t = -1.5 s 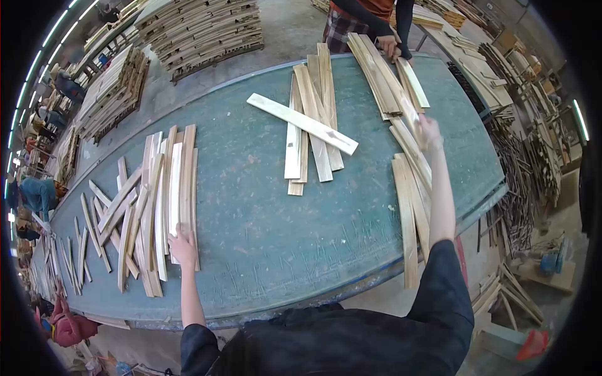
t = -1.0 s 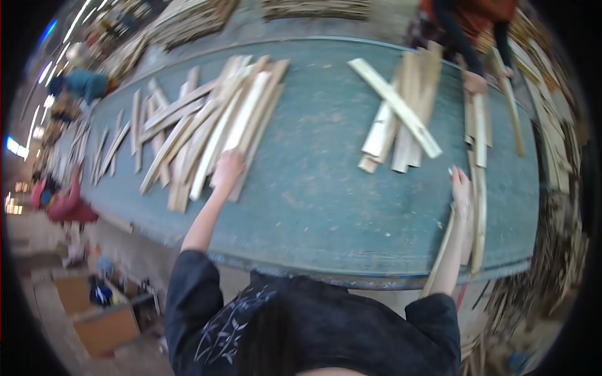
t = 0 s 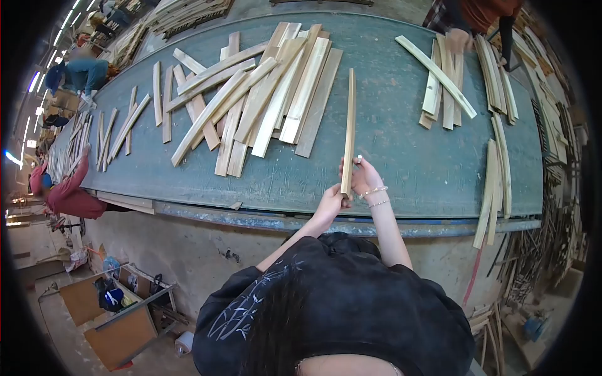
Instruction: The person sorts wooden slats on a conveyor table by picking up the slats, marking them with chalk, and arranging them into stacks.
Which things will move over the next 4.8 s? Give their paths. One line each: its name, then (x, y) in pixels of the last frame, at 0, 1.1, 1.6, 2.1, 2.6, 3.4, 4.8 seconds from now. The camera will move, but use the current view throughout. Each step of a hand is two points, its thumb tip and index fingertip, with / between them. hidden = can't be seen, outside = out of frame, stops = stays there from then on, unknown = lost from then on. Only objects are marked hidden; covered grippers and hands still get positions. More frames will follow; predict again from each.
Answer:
tan wooden slat: (350, 132) (347, 139) (387, 104) (400, 80) (400, 80) hidden hidden
pale wooden slat: (320, 102) (320, 102) (320, 102) (335, 117) (375, 139) (490, 191) (490, 193)
pale wooden slat: (306, 89) (306, 89) (306, 89) (306, 89) (308, 88) (315, 116) (342, 178)
left hand: (346, 187)/(352, 187) (338, 178)/(360, 192) (317, 159)/(302, 144) (329, 158)/(347, 165) (304, 141)/(288, 125) (310, 161)/(326, 162) (305, 204)/(323, 215)
right hand: (361, 153)/(355, 161) (352, 138)/(357, 140) (393, 116)/(392, 123) (369, 141)/(360, 147) (403, 177)/(397, 178) (472, 219)/(472, 217) (377, 132)/(381, 134)

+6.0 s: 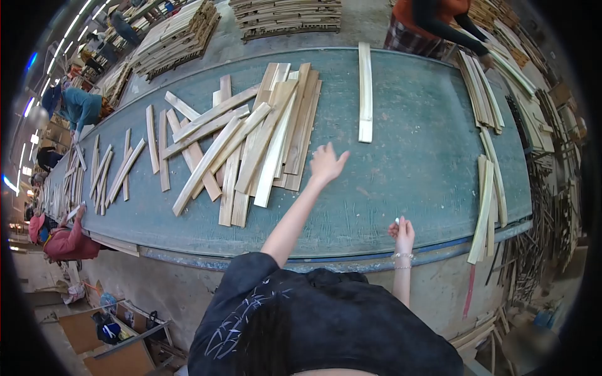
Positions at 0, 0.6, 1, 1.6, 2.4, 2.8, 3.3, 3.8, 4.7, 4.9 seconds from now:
pale wooden slat: (276, 150) (275, 146) (283, 172) (310, 186) (348, 195) (316, 247) (314, 249) (164, 276) hidden hidden
left hand: (344, 153)/(325, 144) (269, 195)/(271, 192) (277, 209)/(296, 217) (288, 240)/(292, 245) (285, 256)/(284, 253) (268, 264)/(268, 272) (264, 268)/(264, 277) (186, 309)/(194, 305) (163, 230)/(152, 222) (182, 212)/(175, 199)
right hand: (403, 217)/(397, 224) (384, 222)/(380, 231) (357, 208)/(352, 216) (342, 212)/(339, 221) (410, 201)/(398, 200) (388, 196)/(388, 200) (392, 203)/(397, 206) (311, 215)/(317, 220) (302, 245)/(307, 249) (301, 247)/(306, 252)

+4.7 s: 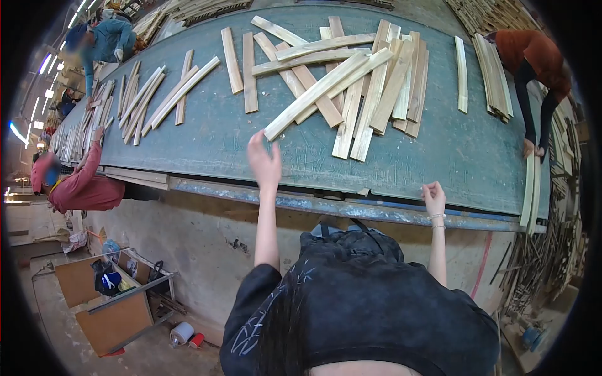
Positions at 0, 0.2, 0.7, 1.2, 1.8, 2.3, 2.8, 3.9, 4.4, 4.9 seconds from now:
pale wooden slat: (315, 94) (322, 88) (332, 125) (342, 125) (478, 168) (488, 168) stops
tan wooden slat: (392, 85) (392, 85) (392, 85) (392, 85) (402, 81) (416, 118) (458, 111) (450, 123) stops
pale wooden slat: (404, 89) (404, 89) (404, 89) (404, 89) (404, 89) (404, 89) (408, 75) (401, 90) (419, 134) (482, 181)
left hand: (270, 147)/(257, 134) (286, 134)/(282, 116) (328, 163)/(346, 175) (356, 164)/(359, 168) (395, 126)/(387, 103) (419, 176)/(411, 166) (417, 125)/(408, 104) (392, 118)/(412, 130) (428, 175)/(414, 174) (419, 100)/(411, 90)
right hand: (425, 185)/(428, 189) (428, 186)/(430, 192) (403, 168)/(400, 169) (365, 142)/(359, 150) (475, 192)/(476, 196) (426, 147)/(418, 154) (470, 142)/(463, 151) (456, 151)/(451, 159) (446, 156)/(436, 160) (476, 196)/(472, 198)

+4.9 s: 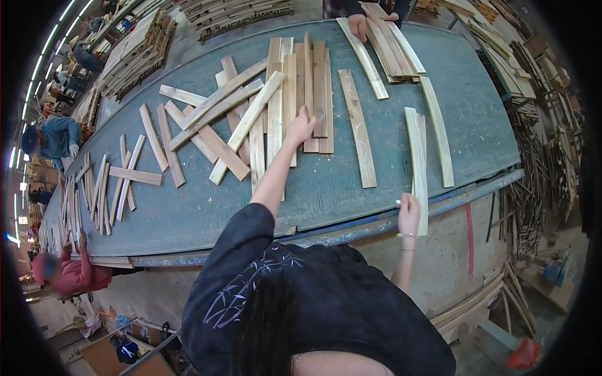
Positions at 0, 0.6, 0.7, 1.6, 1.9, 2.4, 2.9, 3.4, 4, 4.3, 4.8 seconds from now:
brown wooden slat: (309, 80) (321, 134) (326, 135) (338, 158) (337, 157) (342, 157) (374, 100) (386, 21) hidden hidden hidden
pile of wooden slats: (256, 115) (256, 115) (256, 115) (256, 115) (256, 115) (256, 115) (256, 115) (256, 115) (268, 112) (251, 115) (146, 162)
brown wooden slat: hidden hidden hidden (321, 87) (321, 87) (321, 87) (321, 87) (321, 87) (320, 99) (291, 108) (160, 129)
left hand: (315, 118)/(307, 111) (336, 193)/(336, 198) (335, 189)/(333, 190) (335, 194)/(337, 190) (334, 196)/(335, 190) (342, 198)/(344, 196) (324, 202)/(321, 192) (299, 157)/(299, 150) (331, 74)/(332, 60) (294, 79)/(298, 66) (163, 142)/(161, 131)
right hand: (405, 195)/(404, 197) (341, 154)/(334, 162) (348, 159)/(343, 167) (352, 138)/(356, 139) (343, 144)/(348, 145) (359, 165)/(354, 171) (383, 97)/(383, 106) (377, 83)/(377, 85) (339, 89)/(335, 89) (315, 92)/(310, 91) (171, 142)/(171, 140)

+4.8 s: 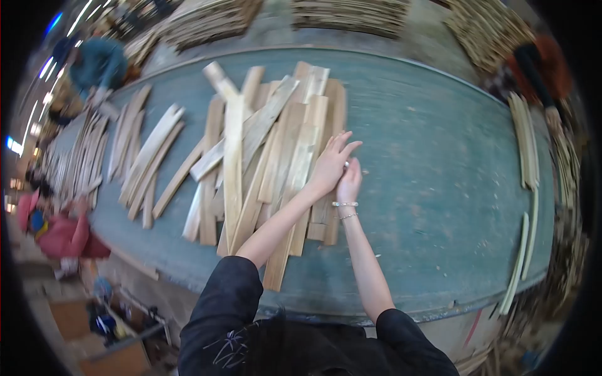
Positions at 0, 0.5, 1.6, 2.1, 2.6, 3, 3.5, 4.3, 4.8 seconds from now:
pile of wooden slats: (268, 160) (243, 176) (247, 174) (178, 163) stops
brown wooden slat: (334, 132) (315, 169) (314, 168) (220, 167) (309, 73) (326, 80) (326, 80) (326, 80) (325, 75)
left hand: (346, 159)/(351, 142) (153, 202)/(149, 192) (274, 242)/(272, 204) (196, 233)/(184, 210) (273, 166)/(252, 133) unknown
right hand: (351, 162)/(342, 155) (302, 203)/(295, 196) (316, 155)/(310, 148) (222, 156)/(225, 150) (352, 250)/(347, 237) (362, 255)/(350, 260) (342, 274)/(332, 280) (325, 275)/(321, 280) (329, 118)/(338, 122)

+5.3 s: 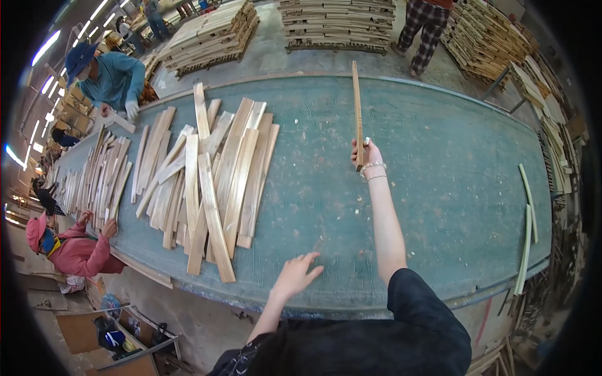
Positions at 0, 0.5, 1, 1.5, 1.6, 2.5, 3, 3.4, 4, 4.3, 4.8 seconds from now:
brown wooden slat: (357, 115) (407, 173) (307, 247) (283, 263) (296, 253) (280, 283) (285, 282) (301, 252) (352, 113) stops
left hand: (321, 268)/(317, 255) (308, 300)/(307, 283) (260, 346)/(280, 310) (232, 332)/(271, 307) (262, 317)/(296, 311) (262, 335)/(282, 332) (265, 334)/(283, 334) (278, 319)/(295, 314) (404, 242)/(399, 225) (505, 223)/(505, 218) (531, 200)/(537, 192)
right hand: (370, 137)/(364, 144) (411, 256)/(395, 271) (328, 358)/(317, 360) (296, 360)/(289, 361) (298, 330)/(290, 330) (297, 230)/(305, 231) (295, 256)/(299, 253) (329, 304)/(333, 310) (454, 314)/(448, 318) (535, 259)/(530, 261) (531, 247)/(526, 248)

